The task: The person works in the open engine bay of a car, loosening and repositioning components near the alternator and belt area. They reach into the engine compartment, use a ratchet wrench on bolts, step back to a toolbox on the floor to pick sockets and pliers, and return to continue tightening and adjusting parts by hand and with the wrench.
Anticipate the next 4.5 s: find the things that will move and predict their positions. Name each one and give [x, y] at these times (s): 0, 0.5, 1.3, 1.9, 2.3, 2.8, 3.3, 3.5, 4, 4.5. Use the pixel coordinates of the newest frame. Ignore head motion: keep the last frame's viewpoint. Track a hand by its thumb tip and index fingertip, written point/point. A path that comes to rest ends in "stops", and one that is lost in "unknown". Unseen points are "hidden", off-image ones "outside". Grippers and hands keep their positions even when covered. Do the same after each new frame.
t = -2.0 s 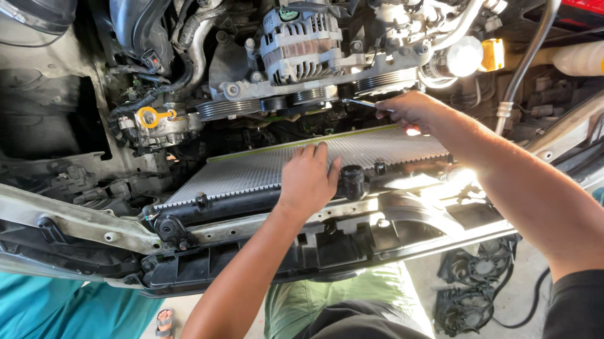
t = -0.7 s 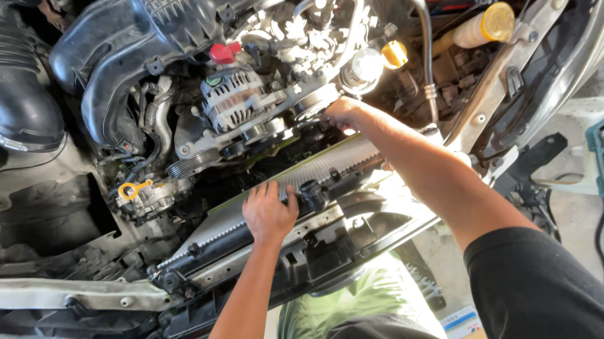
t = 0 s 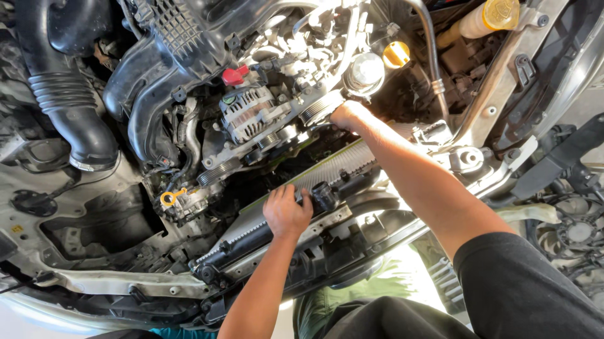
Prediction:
left hand: [303, 189]/[294, 194] [303, 191]/[294, 198] [301, 191]/[292, 196] [301, 190]/[293, 198] [302, 191]/[293, 198] [302, 191]/[293, 198] [301, 189]/[292, 194] [305, 189]/[296, 192] [314, 189]/[309, 195] [310, 191]/[306, 190]
right hand: [331, 124]/[336, 128] [331, 128]/[337, 131] [326, 128]/[330, 132] [326, 125]/[330, 130] [327, 126]/[331, 130] [327, 127]/[333, 130] [330, 116]/[337, 114] [339, 97]/[340, 98] [383, 84]/[368, 94] [386, 84]/[371, 85]

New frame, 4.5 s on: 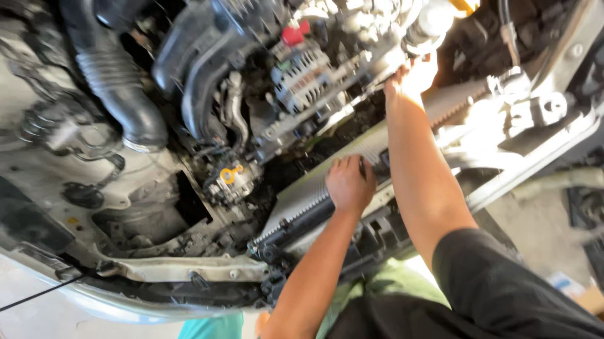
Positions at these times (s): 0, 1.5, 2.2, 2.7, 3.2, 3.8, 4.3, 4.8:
left hand: [367, 159]/[361, 159] [354, 85]/[361, 54] [360, 74]/[360, 51] [360, 73]/[360, 50] [358, 71]/[355, 52] stops
right hand: [440, 40]/[421, 43] [437, 38]/[423, 35] [445, 41]/[432, 45] [450, 44]/[437, 42] [435, 34]/[417, 33] [434, 34]/[419, 35] [434, 32]/[420, 34] [439, 26]/[427, 29]

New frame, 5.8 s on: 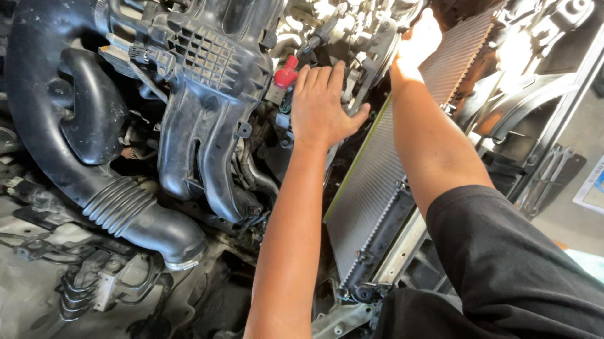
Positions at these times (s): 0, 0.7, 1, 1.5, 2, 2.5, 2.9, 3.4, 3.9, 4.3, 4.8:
chrome ratchet wrench: hidden hidden hidden [375, 65] [371, 69] [366, 69] [367, 72] [364, 76] hidden hidden hidden
left hand: [370, 105]/[340, 57] [366, 106]/[340, 58] [360, 102]/[336, 54] [353, 98]/[326, 55] [410, 147]/[396, 143] [389, 168]/[375, 167] [381, 160]/[362, 161] [378, 153]/[368, 167] [378, 163]/[372, 175] [380, 166]/[373, 178] [382, 167]/[376, 179]
right hand: outside/[388, 11] outside/[394, 12] [388, 2]/[382, 28] [375, 19]/[374, 55] [370, 25]/[371, 49] [366, 26]/[371, 49] [368, 28]/[374, 55] [366, 36]/[367, 41] [369, 34]/[368, 47] [369, 40]/[369, 49] [372, 41]/[374, 52]

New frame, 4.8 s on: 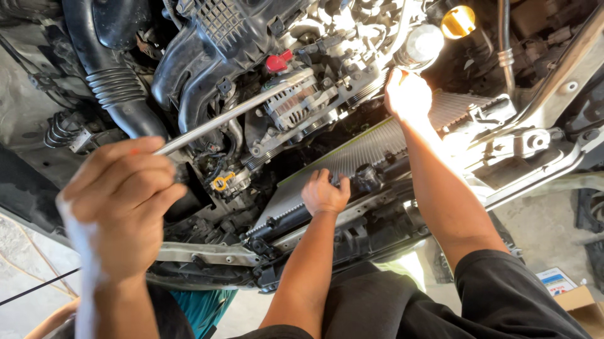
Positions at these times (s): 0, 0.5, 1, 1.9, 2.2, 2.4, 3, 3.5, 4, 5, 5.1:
right hand: [395, 68]/[396, 77] [394, 63]/[395, 78] [395, 60]/[394, 73] [406, 61]/[407, 80] [405, 61]/[407, 77] [404, 61]/[405, 75] [402, 59]/[404, 73] [403, 57]/[405, 73] [401, 57]/[401, 75] [401, 59]/[389, 88] [401, 58]/[390, 86]

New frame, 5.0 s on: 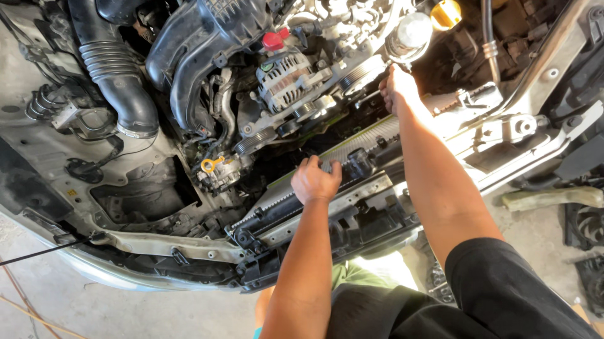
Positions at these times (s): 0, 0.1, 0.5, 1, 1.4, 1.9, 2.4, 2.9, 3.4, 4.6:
chrome ratchet wrench: [374, 93] [374, 89] [370, 88] [370, 88] [371, 88] [379, 84] hidden hidden hidden [597, 300]
left hand: [332, 160]/[321, 167] [332, 160]/[321, 167] [332, 160]/[321, 166] [331, 160]/[320, 166] [331, 161]/[320, 166] [334, 162]/[322, 166] [338, 170]/[328, 176] [342, 174]/[331, 180] [340, 171]/[329, 177] [353, 152]/[334, 152]
right hand: [393, 57]/[381, 83] [393, 56]/[382, 81] [389, 54]/[382, 78] [389, 56]/[383, 77] [392, 57]/[384, 77] [389, 49]/[393, 67] [407, 66]/[407, 80] [411, 67]/[413, 74] [410, 72]/[411, 77] [545, 322]/[542, 303]

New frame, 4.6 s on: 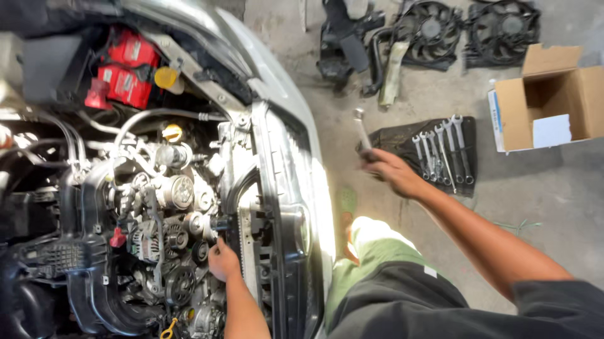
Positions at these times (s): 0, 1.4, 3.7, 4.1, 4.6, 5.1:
chrome ratchet wrench: [363, 135] outside outside outside outside [376, 24]
left hand: [217, 233]/[218, 244] [340, 36]/[335, 38] outside outside outside outside
right hand: [372, 170]/[361, 164] outside outside outside outside [366, 21]/[367, 27]

